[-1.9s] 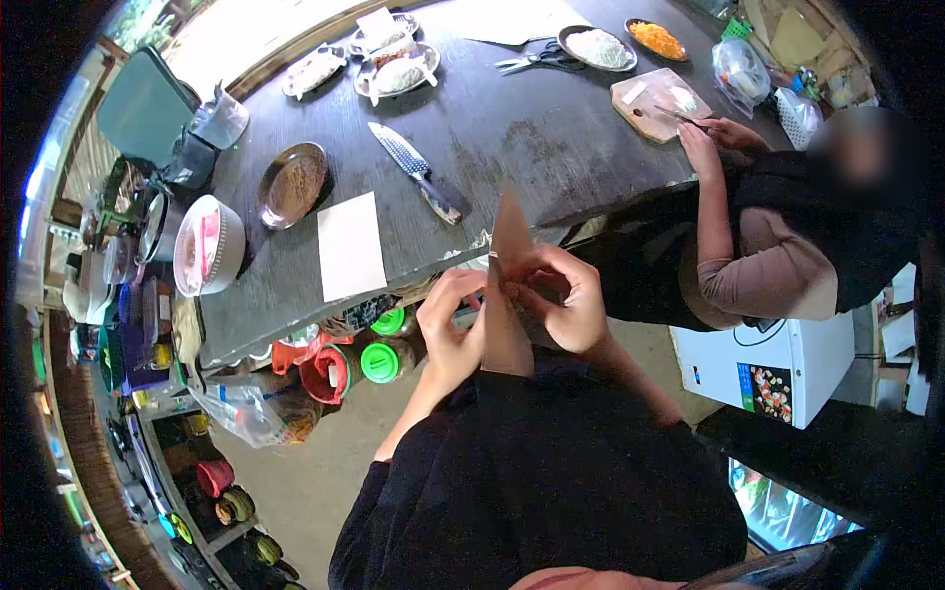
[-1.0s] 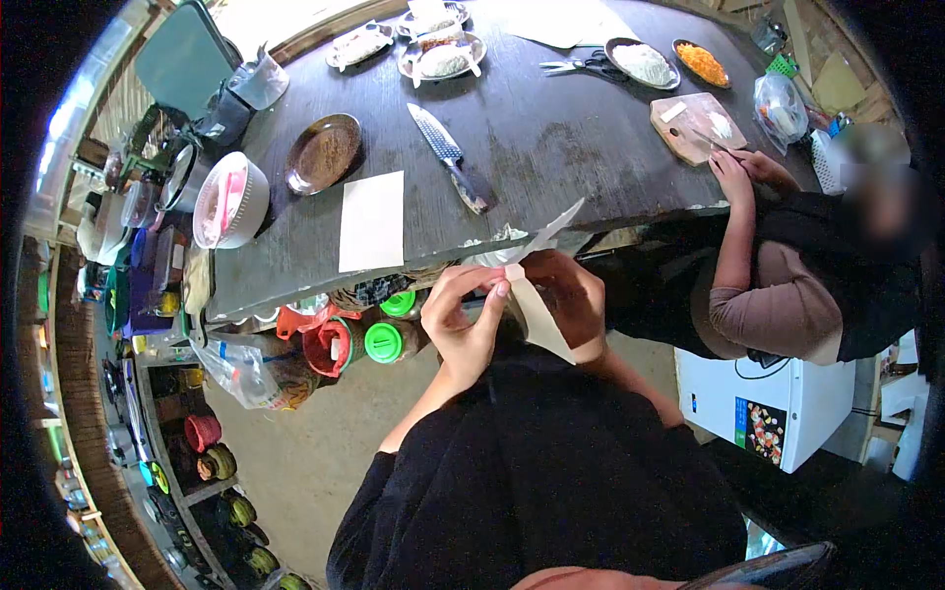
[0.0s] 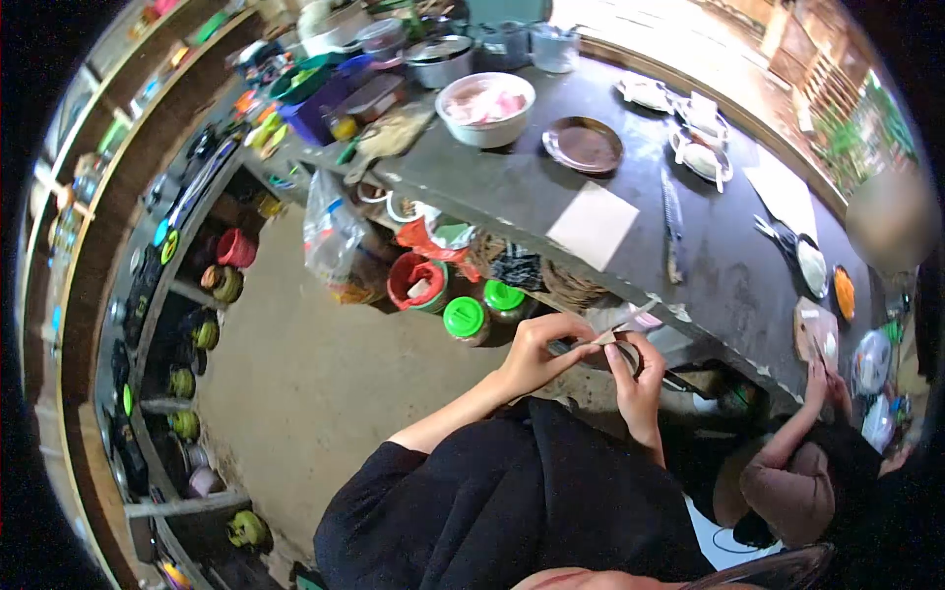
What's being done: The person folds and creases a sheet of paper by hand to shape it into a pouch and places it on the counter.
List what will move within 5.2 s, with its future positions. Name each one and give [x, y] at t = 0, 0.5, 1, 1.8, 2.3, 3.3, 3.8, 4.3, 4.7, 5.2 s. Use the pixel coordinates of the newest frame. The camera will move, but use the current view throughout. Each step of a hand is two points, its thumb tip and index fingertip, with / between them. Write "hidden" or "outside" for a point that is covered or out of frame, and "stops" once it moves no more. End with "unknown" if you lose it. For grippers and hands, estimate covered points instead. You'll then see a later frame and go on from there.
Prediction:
folded brown paper sheet: [620, 336] [445, 411] [437, 423] [427, 423] [414, 418] [493, 397] [514, 358] [649, 345] [700, 341] [704, 319]
left hand: [589, 346]/[589, 331] [434, 393]/[434, 383] [428, 402]/[428, 393] [414, 398]/[415, 388] [393, 394]/[391, 381] [430, 400]/[433, 393] [487, 374]/[488, 364] [611, 337]/[611, 326] [668, 318]/[666, 313] [710, 300]/[698, 299]
right hand: [608, 344]/[606, 338] [452, 384]/[459, 379] [452, 406]/[458, 404] [443, 401]/[446, 401] [433, 395]/[439, 394] [563, 394]/[561, 400] [517, 380]/[543, 319] [649, 340]/[662, 333] [712, 327]/[717, 331] [712, 309]/[717, 309]

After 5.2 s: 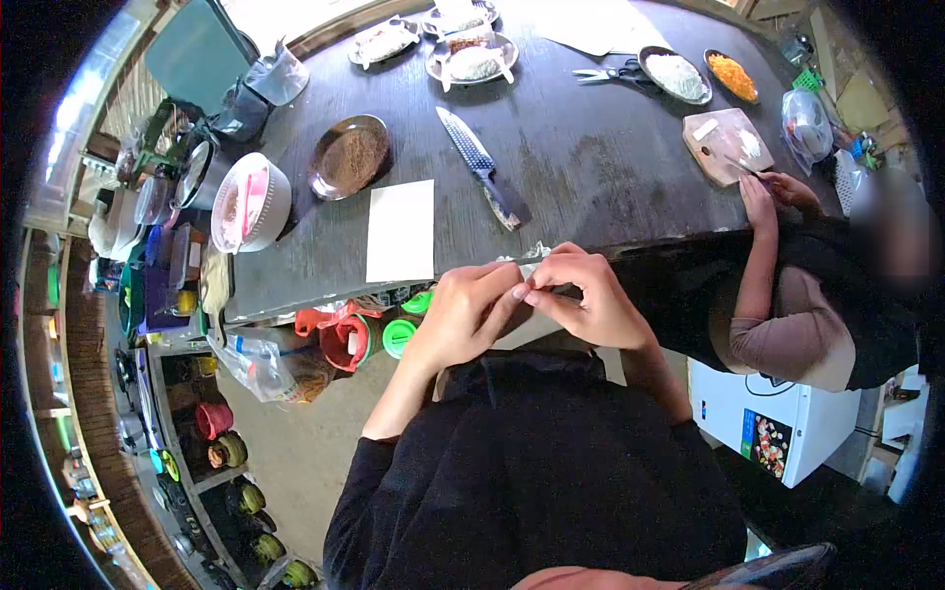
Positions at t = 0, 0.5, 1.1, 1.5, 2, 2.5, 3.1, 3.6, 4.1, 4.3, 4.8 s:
folded brown paper sheet: [526, 313] [495, 313] [533, 317] [545, 342] [555, 365] [561, 404] [499, 480] [476, 505] [472, 513] [489, 508] [517, 462]
left hand: [520, 284]/[508, 288] [443, 268]/[441, 284] [462, 287]/[459, 296] [526, 316]/[520, 304] [542, 340]/[540, 329] [551, 373]/[557, 366] [509, 457]/[511, 452] [474, 488]/[478, 484] [475, 493]/[475, 489] [483, 486]/[482, 484] [489, 429]/[484, 425]
right hand: [530, 292]/[536, 287] [549, 290]/[556, 288] [560, 300]/[570, 290] [565, 315]/[559, 303] [581, 337]/[572, 332] [589, 379]/[575, 377] [521, 480]/[522, 462] [494, 503]/[500, 498] [492, 508]/[501, 502] [518, 507]/[526, 502] [566, 454]/[570, 454]

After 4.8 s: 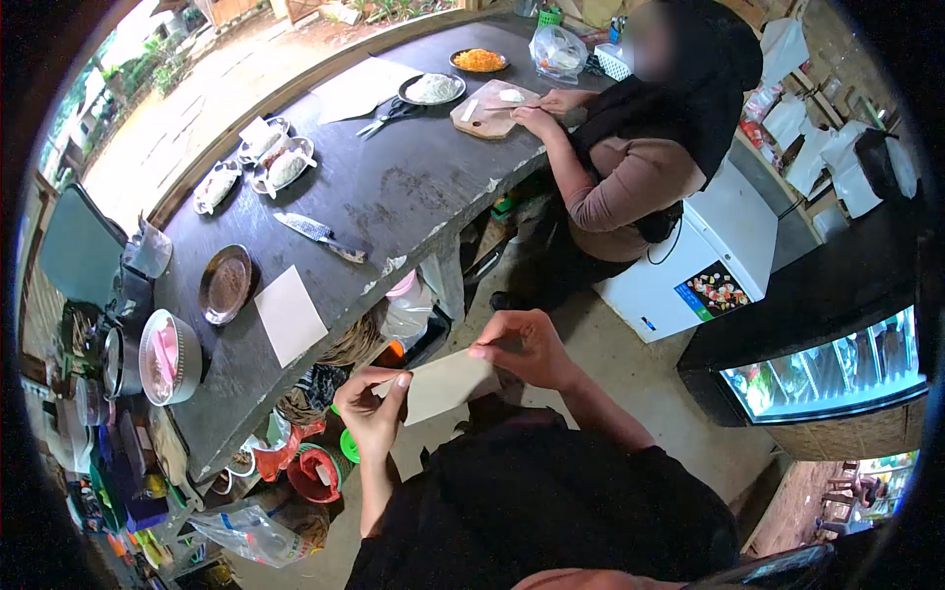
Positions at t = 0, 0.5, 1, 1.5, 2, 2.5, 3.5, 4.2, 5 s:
folded brown paper sheet: [446, 385] [455, 305] [457, 274] [414, 281] [379, 309] [406, 389] [367, 467] [357, 439] [392, 303]
left hand: [406, 373]/[399, 371] [394, 304]/[390, 304] [389, 275]/[388, 277] [376, 301]/[363, 291] [340, 330]/[333, 329] [398, 405]/[392, 410] [357, 459]/[345, 456] [355, 431]/[343, 427] [383, 302]/[373, 292]
right hand: [475, 347]/[481, 348] [486, 262]/[487, 262] [489, 229]/[487, 230] [416, 240]/[421, 243] [392, 290]/[405, 280] [393, 361]/[367, 346] [368, 463]/[356, 456] [359, 430]/[352, 421] [392, 298]/[388, 281]

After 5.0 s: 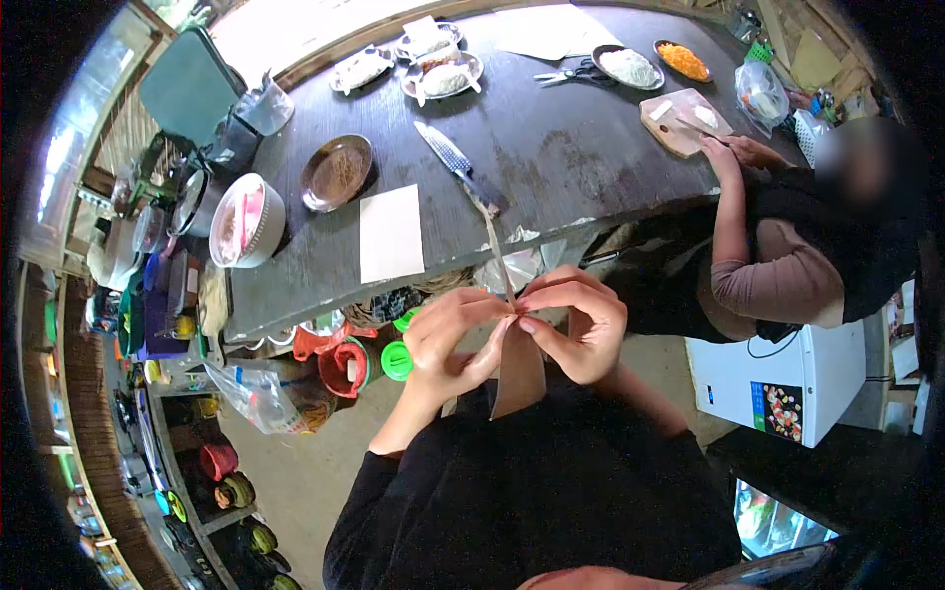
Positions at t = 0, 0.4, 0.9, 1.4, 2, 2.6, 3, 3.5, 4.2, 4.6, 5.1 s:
folded brown paper sheet: [515, 324] [514, 297] [489, 263] [479, 251] [516, 256] [531, 253] [542, 298] [479, 294] [491, 314] [493, 265] [497, 267]
left hand: [505, 314]/[501, 303] [503, 288]/[501, 279] [476, 256]/[461, 243] [421, 244]/[412, 238] [496, 275]/[492, 246] [490, 274]/[478, 269] [513, 295]/[501, 288] [486, 302]/[474, 298] [479, 296]/[468, 287] [483, 290]/[475, 278] [490, 289]/[480, 276]
right hand: [518, 317]/[524, 300] [516, 288]/[519, 271] [505, 245]/[509, 236] [499, 250]/[500, 219] [532, 262]/[553, 223] [569, 267]/[578, 258] [537, 302]/[541, 274] [504, 304]/[509, 283] [488, 298]/[493, 283] [492, 297]/[495, 275] [498, 294]/[501, 275]

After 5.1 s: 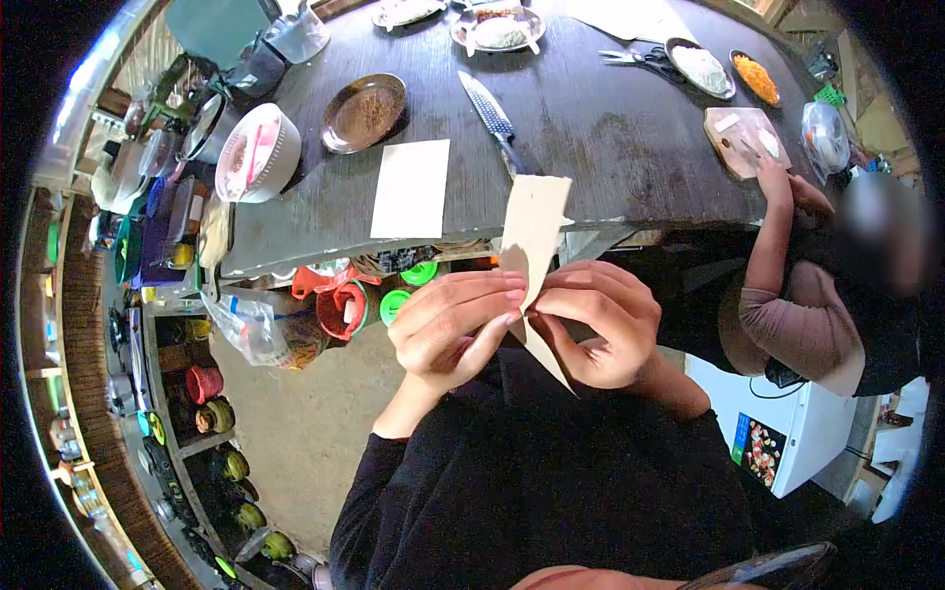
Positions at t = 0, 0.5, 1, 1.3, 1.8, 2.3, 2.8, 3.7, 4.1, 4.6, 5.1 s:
folded brown paper sheet: [533, 280] [545, 291] [557, 305] [562, 306] [568, 306] [575, 281] [587, 295] [596, 270] [616, 275] [654, 323] [644, 316]
left hand: [519, 301]/[511, 287] [527, 296]/[523, 283] [532, 304]/[534, 288] [534, 304]/[540, 286] [538, 304]/[543, 290] [545, 299]/[550, 282] [567, 306]/[567, 290] [503, 256]/[509, 265] [523, 242]/[530, 253] [632, 318]/[638, 308] [612, 314]/[616, 298]
right hand: [527, 310]/[538, 296] [544, 304]/[552, 289] [556, 302]/[560, 292] [559, 301]/[564, 288] [565, 299]/[579, 287] [577, 301]/[587, 283] [602, 299]/[613, 292] [620, 347]/[637, 351] [652, 327]/[667, 330] [667, 327]/[679, 325] [669, 313]/[681, 312]

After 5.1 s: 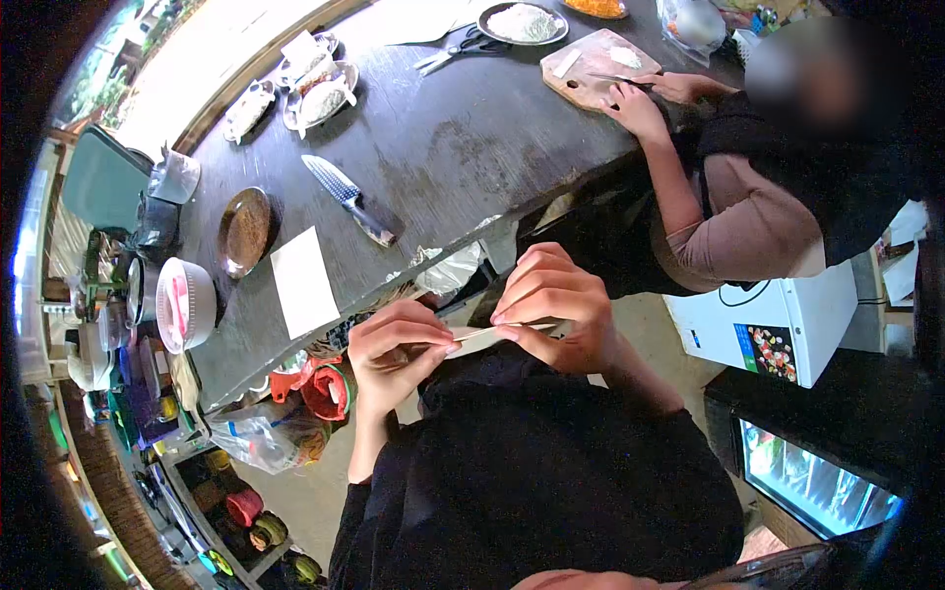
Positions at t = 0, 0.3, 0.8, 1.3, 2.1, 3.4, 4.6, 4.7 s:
folded brown paper sheet: [478, 338] [483, 339] [512, 330] [499, 334] [446, 328] [348, 396] [270, 382] [273, 378]
left hand: [455, 345]/[445, 333] [459, 343]/[453, 329] [481, 350]/[467, 333] [462, 350]/[450, 340] [433, 321]/[425, 311] [345, 385]/[340, 381] [258, 365]/[256, 357] [263, 363]/[261, 355]
right hand: [501, 325]/[509, 320] [499, 319]/[508, 317] [530, 312]/[534, 309] [529, 314]/[530, 309] [463, 319]/[461, 310] [362, 401]/[360, 396] [281, 367]/[282, 365] [277, 365]/[280, 362]

